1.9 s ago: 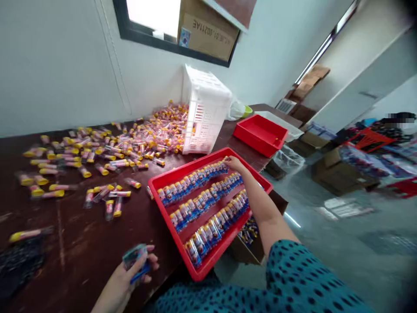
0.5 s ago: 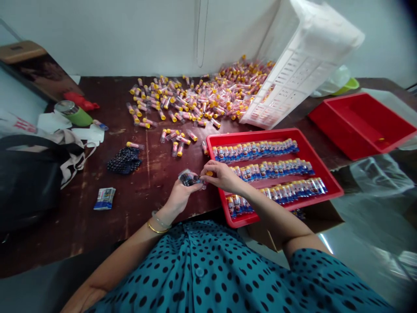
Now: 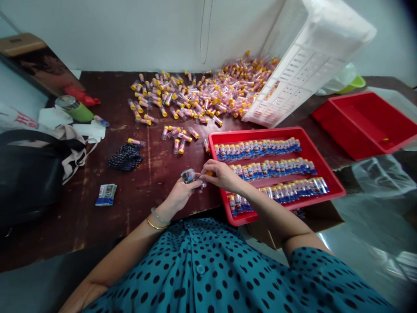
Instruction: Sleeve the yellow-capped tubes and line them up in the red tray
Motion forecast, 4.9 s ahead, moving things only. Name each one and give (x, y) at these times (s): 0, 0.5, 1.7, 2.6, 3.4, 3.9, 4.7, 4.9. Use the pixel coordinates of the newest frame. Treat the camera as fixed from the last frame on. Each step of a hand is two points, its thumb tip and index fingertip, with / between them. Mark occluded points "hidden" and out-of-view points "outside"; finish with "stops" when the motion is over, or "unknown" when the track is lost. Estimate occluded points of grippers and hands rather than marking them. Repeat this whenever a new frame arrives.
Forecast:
stack of blue printed sleeves: (189, 177) (183, 178) (183, 180) (199, 181) (201, 180) (192, 184) (162, 179) (162, 176)
yellow-capped pink tube: (207, 176) (210, 162) (210, 166) (211, 181) (237, 162) (285, 139) hidden hidden
yellow-capped pink tube: (206, 144) (206, 144) (206, 144) (206, 144) (206, 144) (206, 144) (186, 158) (184, 169)
left hand: (204, 182)/(200, 176) (199, 181)/(192, 181) (198, 188)/(191, 182) (210, 183)/(209, 179) (213, 177)/(212, 176) (204, 180)/(202, 180) (173, 175)/(173, 175) (179, 175)/(173, 173)
right hand: (200, 177)/(202, 179) (213, 162)/(211, 158) (216, 162)/(216, 158) (211, 181)/(212, 176) (247, 154)/(245, 149) (283, 124)/(282, 124) (182, 159)/(181, 159) (180, 173)/(182, 172)

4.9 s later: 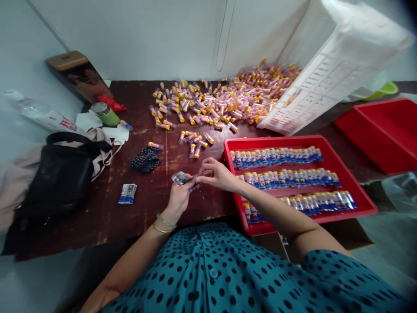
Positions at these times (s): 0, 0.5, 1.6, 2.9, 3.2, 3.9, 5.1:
stack of blue printed sleeves: (182, 179) (192, 180) (195, 183) (212, 183) (203, 185) (189, 181) (186, 184)
yellow-capped pink tube: (202, 174) (207, 174) (217, 173) (241, 174) hidden hidden hidden
yellow-capped pink tube: hidden hidden hidden hidden hidden (200, 142) (217, 167)
left hand: (198, 179)/(191, 177) (206, 183)/(203, 179) (211, 189)/(205, 187) (222, 179)/(222, 180) (213, 185)/(211, 181) (198, 176)/(199, 178) (200, 188)/(193, 186)
right hand: (198, 177)/(201, 176) (203, 179)/(205, 180) (221, 168)/(216, 164) (253, 166)/(249, 163) unknown

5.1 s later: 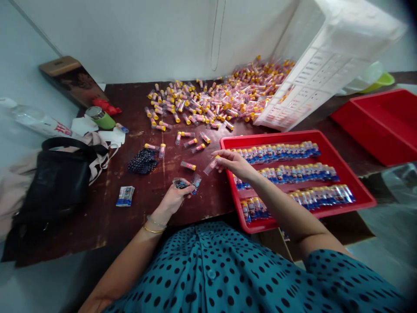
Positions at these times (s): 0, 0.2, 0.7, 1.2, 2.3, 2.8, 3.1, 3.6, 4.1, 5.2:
stack of blue printed sleeves: (182, 183) (184, 182) (198, 183) (206, 183) (198, 185) (195, 188) (172, 192) (179, 187) (184, 186) (192, 184)
yellow-capped pink tube: (212, 165) (208, 168) (211, 179) (218, 188) (318, 141) hidden hidden hidden hidden hidden
yellow-capped pink tube: (188, 165) (188, 165) (188, 165) (188, 165) (188, 165) (188, 165) (180, 174) (195, 178) (199, 177) (206, 174)
left hand: (196, 187)/(189, 185) (199, 187)/(192, 185) (209, 183)/(209, 183) (220, 184)/(217, 182) (210, 183)/(208, 180) (205, 186)/(204, 185) (184, 187)/(184, 188) (190, 186)/(188, 182) (195, 186)/(194, 185) (204, 188)/(202, 186)
right hand: (216, 159)/(211, 156) (214, 160)/(209, 157) (212, 178)/(212, 172) (217, 192)/(218, 182) (325, 125)/(326, 122) (242, 132)/(239, 133) (186, 175)/(182, 172) (190, 182)/(192, 184) (197, 180)/(199, 182) (208, 170)/(209, 168)

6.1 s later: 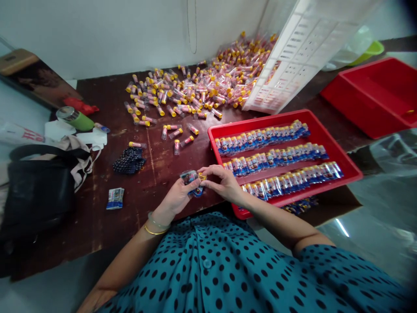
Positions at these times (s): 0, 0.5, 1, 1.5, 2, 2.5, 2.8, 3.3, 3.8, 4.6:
stack of blue printed sleeves: (190, 178) (194, 174) (178, 177) (169, 179) (159, 181) (166, 179) (164, 180) (165, 182) (166, 181) (180, 177)
yellow-capped pink tube: (200, 182) (283, 126) (323, 110) hidden hidden hidden hidden hidden hidden hidden
yellow-capped pink tube: (177, 147) (177, 147) (177, 147) (176, 147) (179, 158) (185, 160) (191, 154) (190, 165) (192, 148) (191, 176)
left hand: (202, 180)/(202, 174) (203, 169)/(204, 167) (186, 172)/(186, 170) (177, 171)/(180, 171) (168, 175)/(168, 175) (179, 177)/(177, 180) (179, 183)/(174, 181) (178, 182)/(173, 182) (181, 181)/(176, 182) (190, 177)/(190, 173)
right hand: (201, 182)/(202, 178) (280, 118)/(276, 115) (315, 88)/(313, 85) (177, 145)/(174, 148) (178, 164)/(175, 168) (183, 161)/(182, 161) (194, 145)/(190, 143) (188, 163)/(188, 166) (195, 143)/(193, 142) (191, 176)/(192, 172)

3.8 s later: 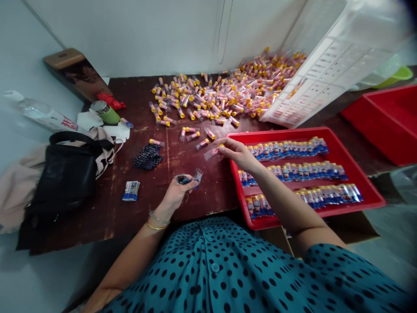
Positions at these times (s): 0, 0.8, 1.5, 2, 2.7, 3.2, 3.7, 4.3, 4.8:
stack of blue printed sleeves: (184, 180) (198, 178) (204, 178) (203, 176) (195, 177) (174, 179) (183, 177) (185, 180) (189, 180)
yellow-capped pink tube: (212, 152) (208, 179) (212, 181) (324, 138) hidden hidden hidden hidden hidden
yellow-capped pink tube: (203, 143) (203, 143) (203, 143) (203, 143) (203, 143) (197, 153) (197, 167) (212, 158) (209, 167)
left hand: (199, 183)/(193, 182) (209, 179)/(208, 176) (218, 179)/(215, 174) (211, 172)/(209, 170) (204, 174)/(203, 175) (185, 176)/(182, 177) (197, 176)/(194, 174) (201, 183)/(195, 183) (205, 183)/(201, 183)
right hand: (219, 148)/(215, 147) (210, 178)/(210, 175) (218, 181)/(216, 179) (329, 122)/(319, 123) (256, 113)/(252, 112) (195, 155)/(190, 152) (196, 170)/(199, 172) (219, 153)/(215, 150) (213, 161)/(214, 156)

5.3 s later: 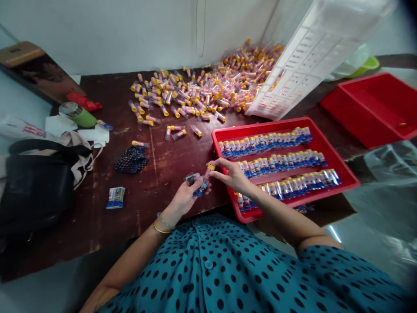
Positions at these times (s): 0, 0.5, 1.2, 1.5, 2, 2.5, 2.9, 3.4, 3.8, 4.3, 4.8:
stack of blue printed sleeves: (194, 180) (197, 178) (192, 178) (191, 178) (188, 179) (164, 183) (176, 181) (173, 182) (175, 182) (188, 182) (192, 186)
yellow-capped pink tube: (208, 175) (206, 183) (304, 130) (313, 126) hidden hidden hidden hidden hidden hidden hidden
yellow-capped pink tube: (196, 130) (196, 130) (196, 130) (196, 130) (196, 130) (189, 154) (193, 169) (200, 160) (196, 163) (201, 174) (203, 185)
left hand: (204, 180)/(205, 179) (207, 179)/(205, 176) (201, 176)/(199, 171) unknown
right hand: (209, 173)/(209, 170) (207, 184)/(209, 181) (309, 118)/(308, 117) (327, 107)/(328, 104) (219, 122)/(218, 121) (190, 152)/(188, 155) (189, 172)/(191, 174) (205, 153)/(202, 150) (201, 156)/(199, 153) (203, 170)/(204, 170) (207, 182)/(206, 180)

